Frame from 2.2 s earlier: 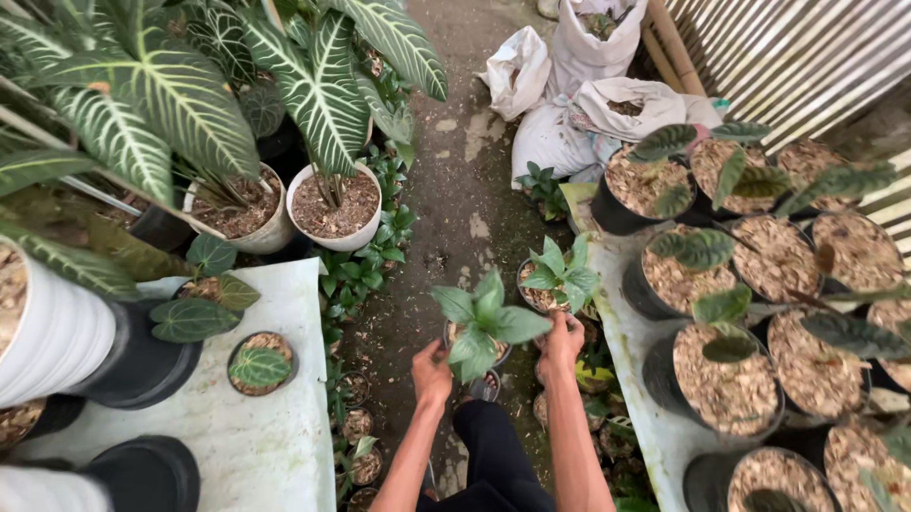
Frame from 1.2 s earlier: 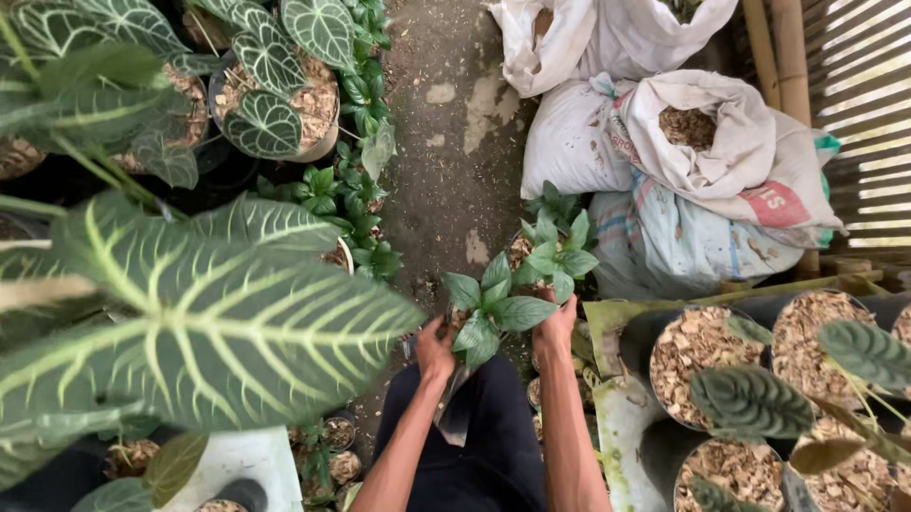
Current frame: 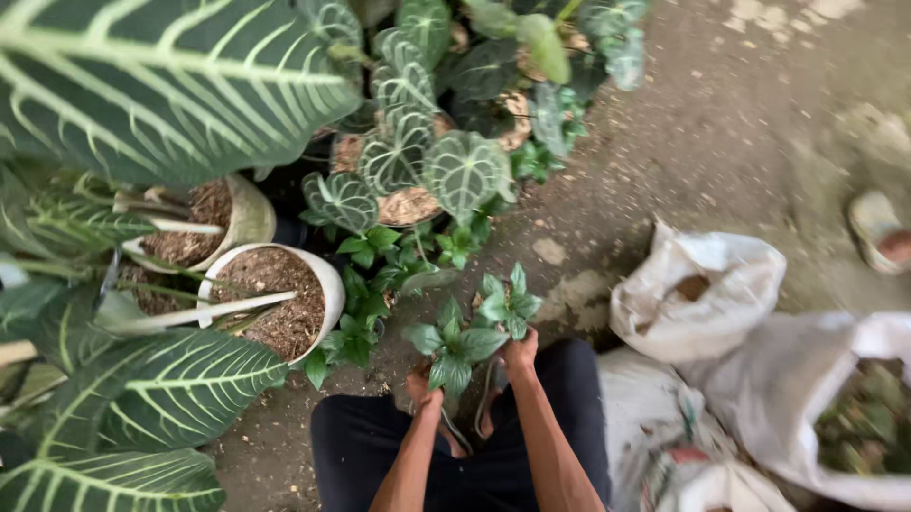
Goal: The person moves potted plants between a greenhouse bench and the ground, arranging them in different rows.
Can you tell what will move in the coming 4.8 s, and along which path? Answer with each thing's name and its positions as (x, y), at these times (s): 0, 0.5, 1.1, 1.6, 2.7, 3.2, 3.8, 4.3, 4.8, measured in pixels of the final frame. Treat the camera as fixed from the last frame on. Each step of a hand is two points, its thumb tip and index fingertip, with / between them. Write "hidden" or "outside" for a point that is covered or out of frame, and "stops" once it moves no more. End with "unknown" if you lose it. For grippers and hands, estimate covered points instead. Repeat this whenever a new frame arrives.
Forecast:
small potted plant with broad green leaves: (450, 351) (410, 331) (398, 330) (398, 327) (398, 327) (398, 327) (398, 327) (398, 327) hidden
small potted plant with pointed green leaves: (505, 307) (451, 303) (433, 302) (432, 301) (426, 304) (434, 302) (435, 301) hidden hidden
left hand: (437, 356)/(438, 358) (416, 345)/(411, 347) (400, 340)/(395, 333) (436, 326)/(442, 325) (457, 291)/(458, 285) (446, 329)/(449, 329) (445, 315)/(450, 315) (440, 292)/(436, 279) (370, 348)/(367, 335)
right hand: (507, 329)/(520, 320) (456, 314)/(461, 309) (435, 314)/(437, 305) (446, 302)/(457, 291) (460, 261)/(465, 255) (443, 287)/(440, 283) (447, 282)/(444, 278) (460, 267)/(457, 264) (409, 301)/(410, 283)

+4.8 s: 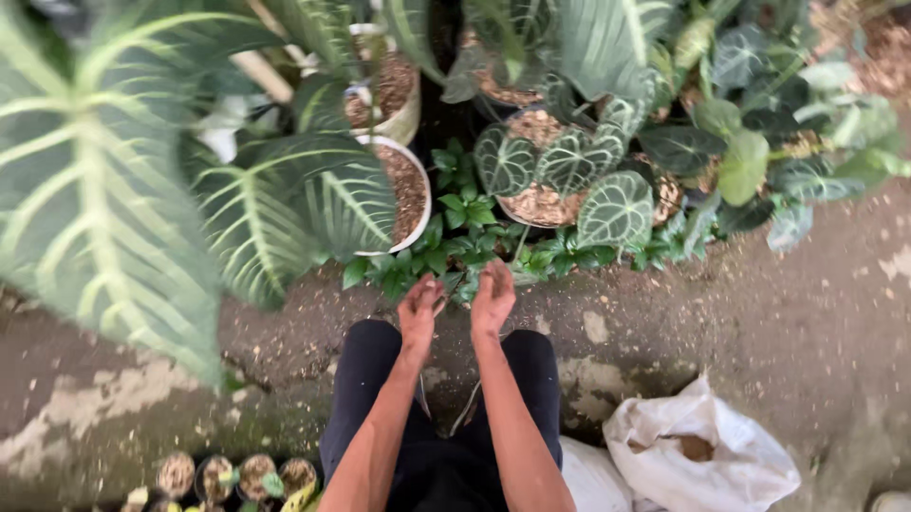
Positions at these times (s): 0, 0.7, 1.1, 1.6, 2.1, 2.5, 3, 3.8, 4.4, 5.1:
left hand: (431, 290)/(431, 280) (222, 370)/(231, 348) (12, 411)/(22, 384) outside outside outside outside outside outside outside
right hand: (486, 278)/(496, 265) (276, 348)/(283, 322) outside outside outside outside outside outside outside outside

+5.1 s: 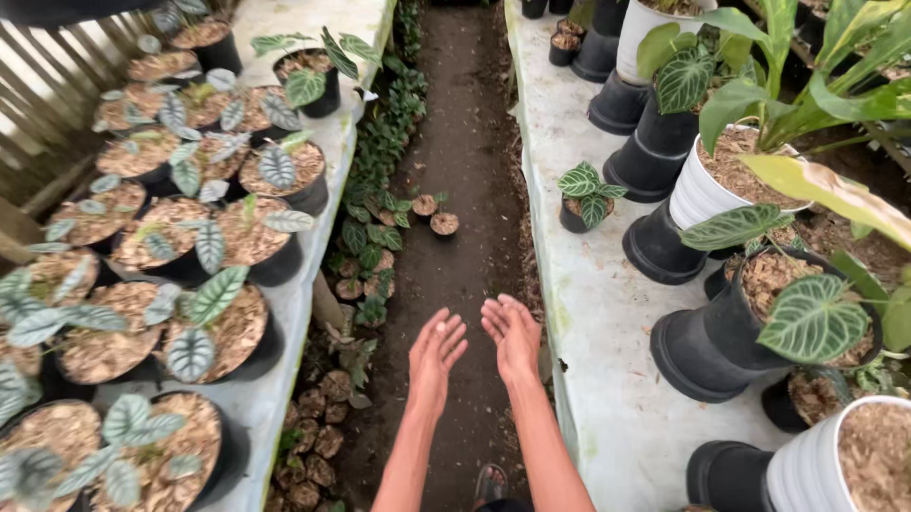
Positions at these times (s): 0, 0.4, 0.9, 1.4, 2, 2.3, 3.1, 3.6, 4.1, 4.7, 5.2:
left hand: (437, 322)/(442, 309) (415, 223)/(417, 218) (396, 111)/(395, 113) (404, 89)/(396, 87) (370, 29)/(366, 31) (366, 24)/(364, 23) (378, 36)/(374, 38) (383, 58)/(375, 63) (431, 47)/(418, 57) (438, 81)/(433, 89) (406, 142)/(403, 148)
right hand: (508, 305)/(501, 295) (537, 222)/(531, 219) (513, 129)/(511, 127) (513, 79)/(513, 78) (481, 37)/(479, 38) (453, 19)/(448, 23) (414, 5)/(406, 15) (375, 7)/(379, 22) (385, 21)/(392, 39) (422, 79)/(417, 89) (386, 149)/(381, 154)

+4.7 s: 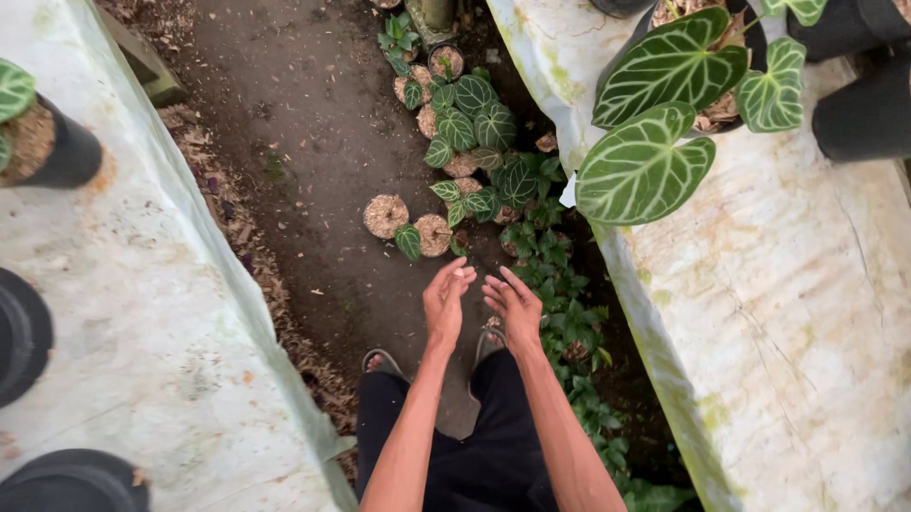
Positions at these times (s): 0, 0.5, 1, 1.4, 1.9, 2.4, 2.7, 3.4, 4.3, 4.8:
small leafy seedling in black pot: (518, 242) (518, 242) (518, 242) (514, 242) (512, 241) (503, 248) (512, 256) (341, 266) (322, 294) (341, 302)
pair of small green plants in black pots: (545, 232) (545, 232) (545, 232) (546, 222) (548, 215) (556, 212) (566, 214) (412, 255) (375, 294) (371, 286)
left hand: (458, 272)/(463, 260) (497, 261)/(496, 251) (504, 250)/(499, 242) (501, 244)/(496, 237) (497, 245)/(491, 237) (486, 250)/(482, 244) (491, 254)/(489, 249) (334, 282)/(322, 278) (331, 300)/(320, 310) (374, 274)/(369, 274)
right hand: (503, 284)/(502, 268) (525, 253)/(528, 244) (543, 233)/(548, 228) (562, 203)/(564, 197) (550, 199)/(547, 189) (563, 196)/(560, 188) (578, 195)/(578, 185) (424, 236)/(414, 227) (382, 287)/(375, 274) (428, 261)/(424, 259)

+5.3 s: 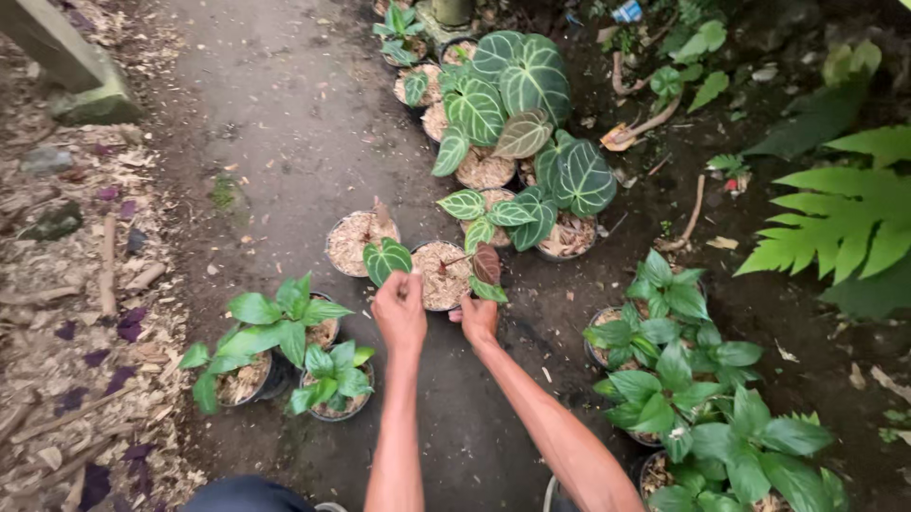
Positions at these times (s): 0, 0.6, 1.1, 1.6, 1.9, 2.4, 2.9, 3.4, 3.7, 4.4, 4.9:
small green rosette plant in black pot: (665, 289) (665, 289) (665, 289) (665, 289) (665, 289) (676, 284) (698, 283) (726, 260) (754, 238) (576, 212) (464, 317)
potted anthurium with a reddish-brown leaf: (441, 276) (530, 288) (546, 288) (545, 287) (541, 286) (570, 283) (587, 277) (624, 266) stops
left hand: (418, 274)/(416, 292) (624, 405)/(634, 378) (557, 344)/(557, 325) (515, 321)/(507, 315) (521, 310)/(512, 301) (544, 310)/(536, 303) (555, 303)/(542, 293) (590, 286)/(579, 281) (596, 291)/(583, 283) (529, 290)/(527, 288) (363, 273)/(350, 278)
right hand: (463, 296)/(460, 300) (549, 310)/(550, 324) (565, 312)/(565, 320) (570, 315)/(574, 317) (675, 250)/(675, 260) (710, 267)/(709, 277) (727, 274)/(727, 280) (747, 264)/(748, 267) (772, 243)/(774, 243) (599, 216)/(601, 209) (488, 298)/(480, 294)

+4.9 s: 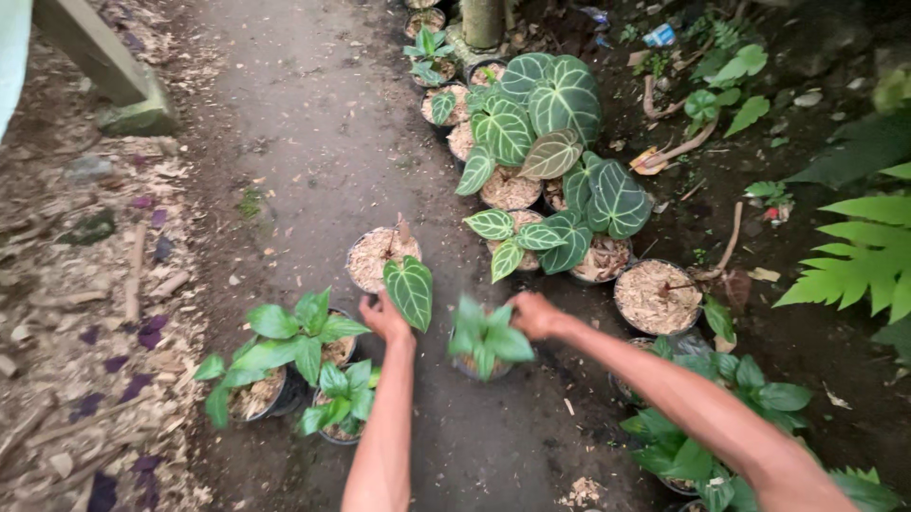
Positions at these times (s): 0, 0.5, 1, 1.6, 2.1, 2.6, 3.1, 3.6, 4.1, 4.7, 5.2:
small leafy seedling in black pot: (253, 388) (253, 388) (253, 388) (253, 388) (253, 388) (253, 388) (253, 388) (253, 388) (242, 389) (247, 385) (248, 343)
pair of small green plants in black pots: (332, 371) (332, 371) (332, 371) (332, 371) (332, 371) (332, 371) (332, 371) (342, 369) (319, 388) (313, 379) (316, 345)
small green rosette plant in black pot: (484, 341) (481, 361) (481, 361) (481, 361) (481, 361) (481, 361) (481, 361) (427, 367) (382, 389) (367, 391) (361, 355)
potted anthurium with one green veined leaf: (384, 262) (428, 246) (562, 304) (578, 315) (575, 316) (584, 316) stops
left hand: (381, 289)/(368, 294) (409, 278)/(406, 278) (502, 280)/(509, 278) (533, 314)/(530, 308) (531, 316)/(528, 307) (534, 318)/(533, 305) (310, 393)/(304, 380) (321, 421)/(311, 401) (281, 426)/(264, 424) (285, 411)/(273, 403) (279, 391)/(273, 375)
right hand: (508, 321)/(501, 317) (524, 303)/(518, 302) (599, 258)/(588, 265) (615, 302)/(607, 297) (611, 289)/(615, 307) (575, 269)/(576, 263) (480, 315)/(469, 314) (428, 327)/(417, 328) (383, 341)/(370, 337) (366, 350)/(346, 343) (365, 311)/(354, 307)

